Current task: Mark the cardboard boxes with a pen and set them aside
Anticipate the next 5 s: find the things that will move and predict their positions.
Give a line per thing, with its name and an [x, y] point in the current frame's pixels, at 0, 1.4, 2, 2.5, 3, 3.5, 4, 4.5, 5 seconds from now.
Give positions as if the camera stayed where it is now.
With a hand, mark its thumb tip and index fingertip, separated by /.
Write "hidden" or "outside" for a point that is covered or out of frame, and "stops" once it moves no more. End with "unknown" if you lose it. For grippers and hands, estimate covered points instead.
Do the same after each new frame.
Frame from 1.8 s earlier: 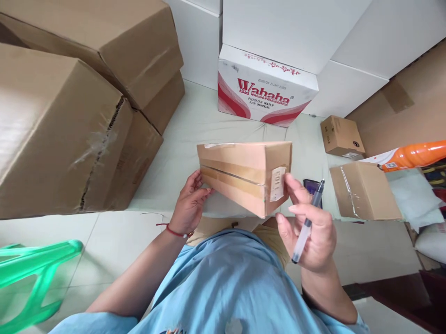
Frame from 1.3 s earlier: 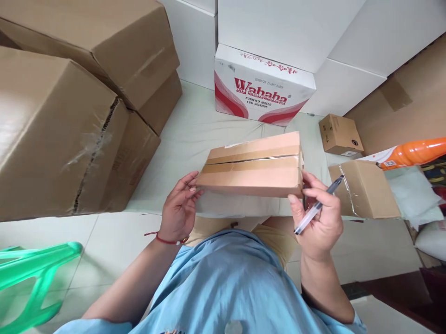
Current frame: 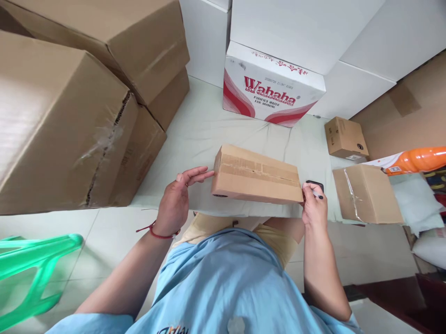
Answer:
long flat cardboard box with white labels: [256, 175] [268, 215] [267, 223] stops
pen with black grip: [317, 195] [339, 205] [281, 178] [278, 176] [276, 177] [279, 178] [283, 177] [278, 175] [281, 174]
left hand: [182, 171]/[206, 171] [258, 191]/[243, 163] [257, 192]/[248, 167] stops
right hand: [303, 182]/[305, 187] [344, 187]/[312, 181] [261, 172]/[261, 176] [259, 168]/[259, 173] [258, 172]/[257, 176] [260, 174]/[260, 180] [266, 171]/[265, 177] [259, 168]/[258, 173] [264, 169]/[264, 173]

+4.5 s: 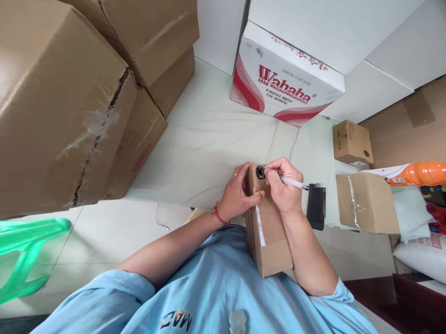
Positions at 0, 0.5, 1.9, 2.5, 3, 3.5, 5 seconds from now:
long flat cardboard box with white labels: [269, 225] [269, 224] [268, 224] [269, 224] [268, 220] [269, 220] [262, 165]
pen with black grip: [287, 179] [290, 179] [287, 183] [289, 185] [315, 182] [297, 187] [294, 188]
left hand: [263, 193]/[255, 165] [263, 193]/[255, 165] [263, 192]/[255, 165] [263, 193]/[254, 164] [263, 192]/[246, 160] [226, 210]/[223, 228] [270, 178]/[251, 152]
right hand: [268, 170]/[266, 175] [273, 171]/[272, 175] [268, 175]/[267, 180] [271, 177]/[271, 185] [308, 167]/[302, 163] [299, 193]/[303, 178] [307, 206]/[325, 202]

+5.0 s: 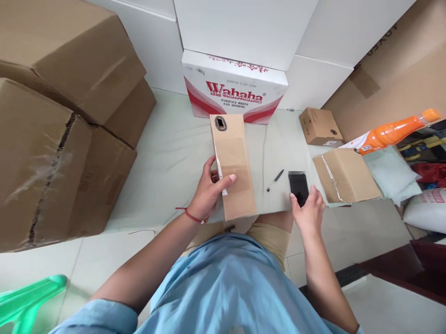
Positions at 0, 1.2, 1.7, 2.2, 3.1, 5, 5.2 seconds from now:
long flat cardboard box with white labels: [233, 167] [239, 166] hidden hidden [161, 115] [159, 124] [159, 124]
black smartphone: [299, 188] [280, 168] [243, 152] [297, 174] [306, 192] [299, 185] [299, 185]
plain cardboard box with clear tape: [346, 176] [346, 176] [346, 176] [346, 176] [346, 176] [351, 189] [373, 195]
right hand: [290, 194]/[307, 186] [264, 188]/[290, 168] [228, 175]/[263, 150] [277, 186]/[306, 174] [294, 198]/[313, 194] [363, 195]/[364, 190] [383, 210]/[368, 199]

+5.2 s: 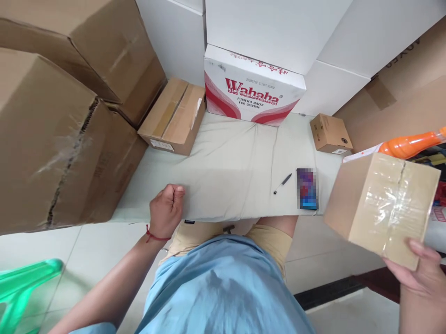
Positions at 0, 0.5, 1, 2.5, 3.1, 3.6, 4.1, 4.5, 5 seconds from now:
pen with black grip: [283, 183] [283, 183] [283, 183] [301, 160] [280, 185] [285, 187] [301, 191] [316, 184] [324, 186]
plain cardboard box with clear tape: [383, 208] [275, 208] [294, 253] [214, 171] [221, 162] [242, 159] [246, 175] [310, 139] [304, 157]
left hand: [181, 189]/[180, 200] [182, 210]/[180, 201] [236, 243]/[218, 190] [211, 198]/[201, 188] [228, 219]/[225, 191] [230, 194]/[218, 175] [199, 202]/[216, 193] [231, 236]/[223, 175] [228, 217]/[238, 177]
right hand: [395, 225]/[378, 211] [304, 217]/[282, 208] [279, 235]/[264, 217] [292, 158]/[292, 158] [268, 186]/[277, 192] [269, 189]/[277, 193] [280, 199]/[284, 197] [323, 186]/[304, 187] [315, 182]/[309, 185]

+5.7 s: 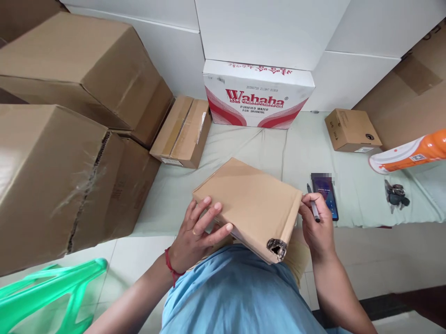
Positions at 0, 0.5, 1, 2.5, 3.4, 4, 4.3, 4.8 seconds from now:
pen with black grip: [314, 204] [318, 207] hidden [316, 208] [274, 218] [270, 221] [272, 221] [276, 222]
plain cardboard box with clear tape: [249, 207] [272, 210] [287, 211] [249, 186] [260, 180] stops
left hand: [216, 228]/[229, 229] [230, 229]/[230, 210] [235, 242]/[241, 217] [222, 169]/[206, 152] [253, 155]/[243, 148] stops

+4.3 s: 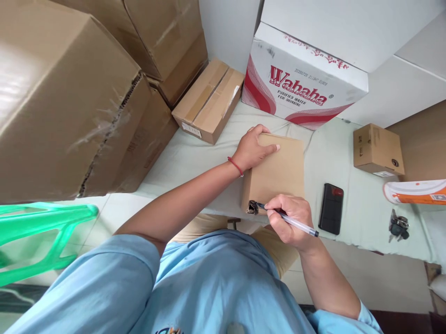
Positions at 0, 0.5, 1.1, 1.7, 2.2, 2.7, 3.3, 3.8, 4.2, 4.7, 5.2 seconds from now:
pen with black grip: [289, 220] [292, 222] [292, 225] [293, 221] [294, 223] [294, 227] [295, 227] [292, 228] [349, 234] [330, 215] [318, 198]
plain cardboard box with clear tape: [275, 173] [274, 174] [274, 173] [274, 174] [274, 174] [274, 174] [273, 174] [274, 174] [274, 174] [267, 184] [254, 189]
left hand: [276, 147]/[269, 137] [276, 147]/[269, 136] [276, 147]/[269, 137] [276, 147]/[269, 137] [277, 147]/[269, 136] [276, 146]/[269, 136] [276, 146]/[269, 137] [276, 146]/[269, 136] [276, 145]/[269, 136] [237, 169]/[233, 166] [200, 209]/[207, 195]
right hand: [272, 209]/[269, 218] [274, 215]/[275, 226] [274, 219]/[275, 230] [275, 214]/[275, 224] [277, 216]/[277, 227] [276, 220]/[277, 231] [275, 221]/[276, 232] [274, 221]/[274, 233] [344, 217]/[328, 206] [313, 199]/[321, 200] [311, 196]/[310, 190]

